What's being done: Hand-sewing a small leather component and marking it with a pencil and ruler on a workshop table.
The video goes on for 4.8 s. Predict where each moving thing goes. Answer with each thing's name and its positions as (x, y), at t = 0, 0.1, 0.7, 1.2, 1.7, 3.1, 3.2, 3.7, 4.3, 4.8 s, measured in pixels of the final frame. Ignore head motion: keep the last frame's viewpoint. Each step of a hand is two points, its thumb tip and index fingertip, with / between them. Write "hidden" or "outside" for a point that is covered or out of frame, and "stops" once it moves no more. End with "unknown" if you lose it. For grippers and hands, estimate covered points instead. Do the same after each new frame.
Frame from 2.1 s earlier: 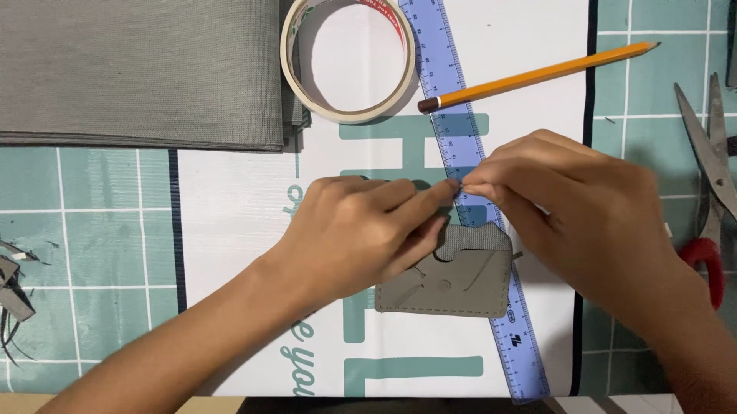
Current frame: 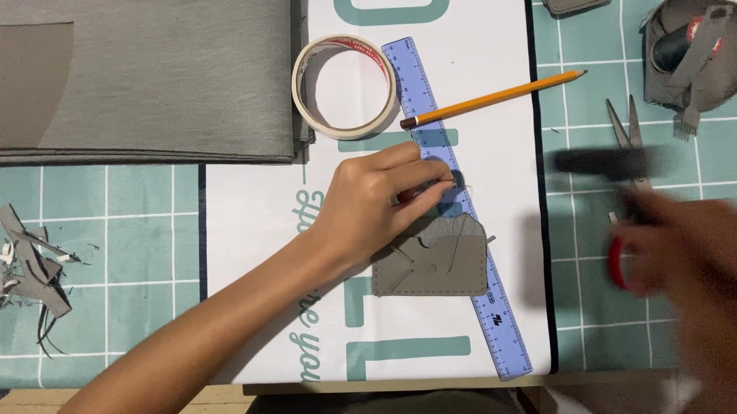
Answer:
gray stitched leather pouch: (434, 258) (434, 258) (434, 258) (434, 258) (434, 258) (453, 263) (434, 255) stops
small black hammer: (624, 186) (524, 198) (519, 196) (499, 203) (518, 193) (549, 170) stops
sewing needle with thread: hidden hidden hidden hidden hidden hidden (482, 189) (457, 201) (455, 216) (451, 221)
left hand: (447, 182)/(446, 178) (447, 182)/(447, 173) (450, 183)/(448, 177) (445, 183)/(446, 178) (446, 184)/(445, 183) (466, 214)/(464, 206) (477, 222)/(476, 200) (447, 212)/(452, 193) (452, 217)/(451, 208) (446, 224)/(444, 221)
right hand: (640, 239)/(631, 193) (539, 210)/(535, 196) (540, 212)/(530, 186) (537, 228)/(510, 190) (542, 216)/(535, 173) (474, 232)/(468, 251) (470, 232)/(458, 237) (471, 232)/(458, 217) (468, 232)/(459, 221) (466, 231)/(456, 223)

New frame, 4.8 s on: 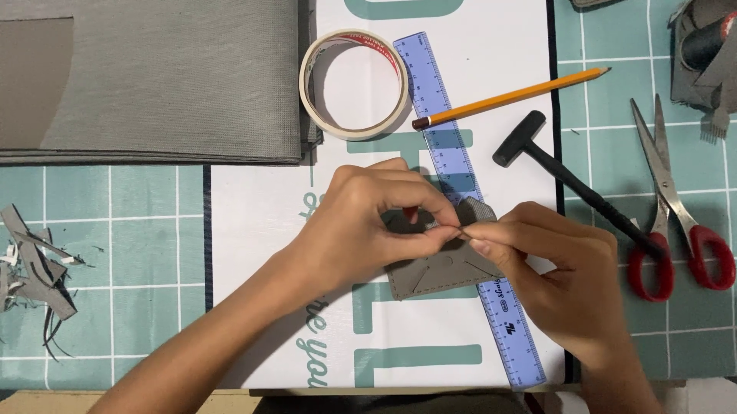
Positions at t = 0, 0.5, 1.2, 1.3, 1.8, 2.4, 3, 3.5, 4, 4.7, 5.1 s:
sewing needle with thread: (463, 231) (463, 233) (467, 227) (467, 228) (471, 235) (491, 236) (491, 253) (483, 248) (470, 258) (460, 234) (460, 218)
left hand: (457, 233)/(455, 231) (458, 237)/(457, 232) (461, 236)/(467, 216) (461, 235)/(467, 215) (467, 241)/(467, 230) (481, 240)/(495, 214) (488, 253)/(473, 233) (477, 247)/(482, 218) (462, 248)/(474, 225) (461, 238)/(452, 206) (453, 228)/(457, 200)
right hand: (477, 239)/(466, 230) (476, 238)/(466, 234) (472, 239)/(471, 237) (476, 239)/(474, 244) (473, 242)/(465, 230) (498, 237)/(505, 219) (522, 233)/(505, 241) (495, 242)/(487, 245) (489, 237)/(477, 233) (468, 229)/(467, 229) (470, 217)/(474, 202)

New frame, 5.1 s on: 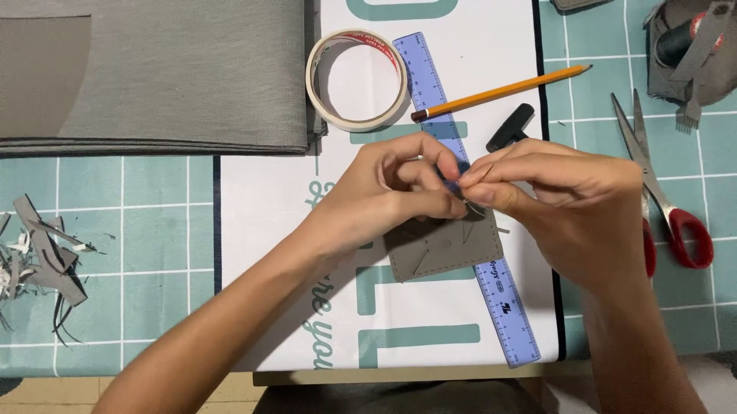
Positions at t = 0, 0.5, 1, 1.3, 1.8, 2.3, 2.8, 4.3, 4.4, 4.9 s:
gray stitched leather pouch: (442, 237) (442, 237) (442, 228) (459, 216) (462, 220) (467, 212) (474, 206) (482, 213) (479, 211) (492, 208)
sewing needle with thread: (461, 192) (453, 190) (453, 181) (527, 138) (517, 135) (519, 149) (516, 147) (538, 145) (540, 148) (548, 152)
left hand: (453, 207)/(456, 181) (448, 201)/(431, 177) (457, 201)/(425, 171) (438, 197)/(426, 177) (441, 194)/(446, 182) (442, 234)/(456, 185) (462, 241)/(457, 203) (491, 220)/(475, 204) (488, 217)/(475, 206) (478, 221)/(478, 210)
right hand: (468, 196)/(472, 181) (464, 190)/(463, 182) (464, 183)/(465, 178) (510, 155)/(499, 152) (505, 149)/(501, 148) (505, 166)/(501, 167) (504, 164)/(500, 166) (522, 160)/(521, 166) (522, 163)/(521, 167) (529, 165)/(527, 171)

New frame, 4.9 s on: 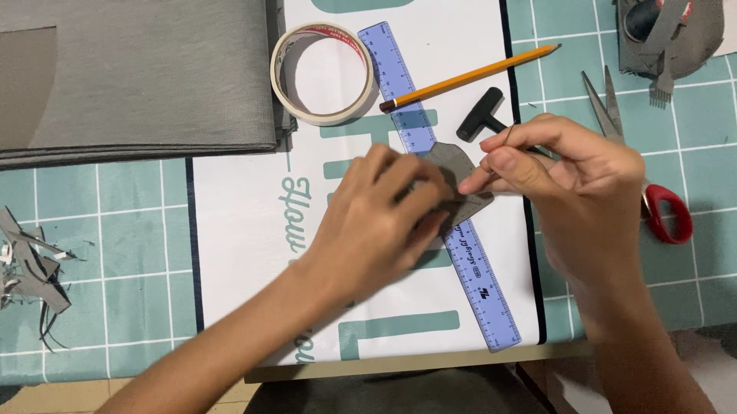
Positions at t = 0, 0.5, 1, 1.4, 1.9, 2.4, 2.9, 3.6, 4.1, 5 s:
gray stitched leather pouch: (451, 193) (437, 191) (429, 201) (426, 201) (425, 200) (426, 201) (426, 203) (429, 204) (432, 209) (429, 166)
sewing needle with thread: (508, 135) (479, 152) (451, 132) (442, 120) (444, 116) (447, 116) (467, 117) (469, 124) (488, 127) (489, 143)
left hand: (447, 209)/(445, 197) (475, 167)/(474, 167) (455, 163)/(460, 161) (451, 155)/(455, 154) (452, 148)/(456, 151) (453, 151)/(456, 151) (464, 151)/(469, 150) (466, 154)/(470, 149) (472, 157)/(473, 155) (467, 245)/(452, 176)
right hand: (490, 149)/(489, 155) (473, 169)/(477, 137) (453, 175)/(466, 168) (452, 174)/(456, 171) (452, 181)/(445, 171) (451, 176)/(452, 169) (450, 179)/(458, 166) (457, 189)/(454, 159) (482, 154)/(485, 132) (485, 163)/(481, 151)

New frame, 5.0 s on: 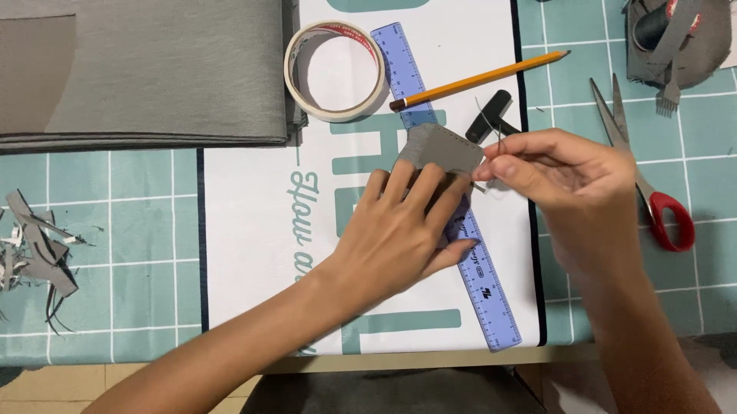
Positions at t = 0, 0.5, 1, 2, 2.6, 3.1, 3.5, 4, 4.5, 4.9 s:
gray stitched leather pouch: (438, 166) (442, 180) (437, 182) stops
sewing needle with thread: (499, 144) (498, 148) (481, 149) (481, 128) (475, 131) (485, 124) (490, 104) (477, 78) (471, 91) (467, 92)
left hand: (472, 244)/(461, 175) (442, 185)/(448, 155) (438, 193)/(439, 164) (440, 204)/(440, 140) (406, 165)/(435, 147) (425, 173)/(442, 146) (450, 221)/(435, 142) (453, 221)/(434, 144) (457, 218)/(434, 149) (448, 247)/(448, 168)
right hand: (494, 163)/(490, 151) (500, 160)/(498, 161) (487, 152)/(485, 156) (484, 142)/(479, 141) (479, 139)/(477, 142) (490, 139)/(483, 142) (490, 130)/(478, 125) (478, 95)/(473, 96) (471, 108)/(473, 111) (470, 109)/(472, 113)

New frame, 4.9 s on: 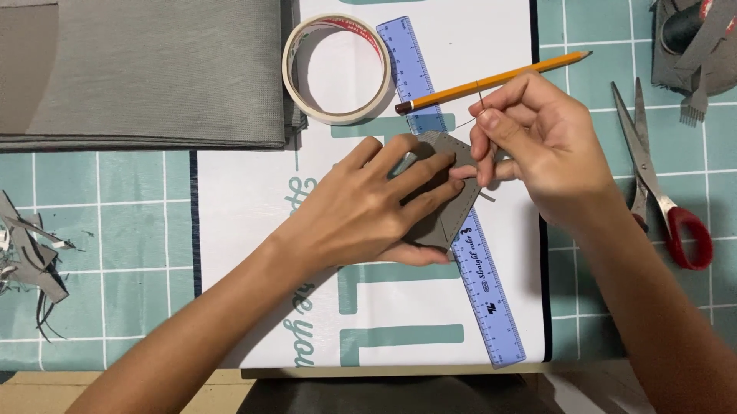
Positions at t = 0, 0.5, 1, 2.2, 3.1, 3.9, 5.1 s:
sewing needle with thread: (480, 97) (500, 77) (493, 89) (469, 170) (477, 174) (468, 174) (469, 173)
left hand: (454, 263)/(456, 179) (448, 273)/(458, 183) (445, 260)/(453, 183) (433, 212)/(441, 161) (441, 236)/(452, 171) stops
right hand: (482, 116)/(484, 120) (500, 93)/(499, 96) (496, 111)/(489, 112) (485, 174)/(484, 177) (499, 164)/(498, 171) (483, 154)/(494, 174) (484, 151)/(496, 176)

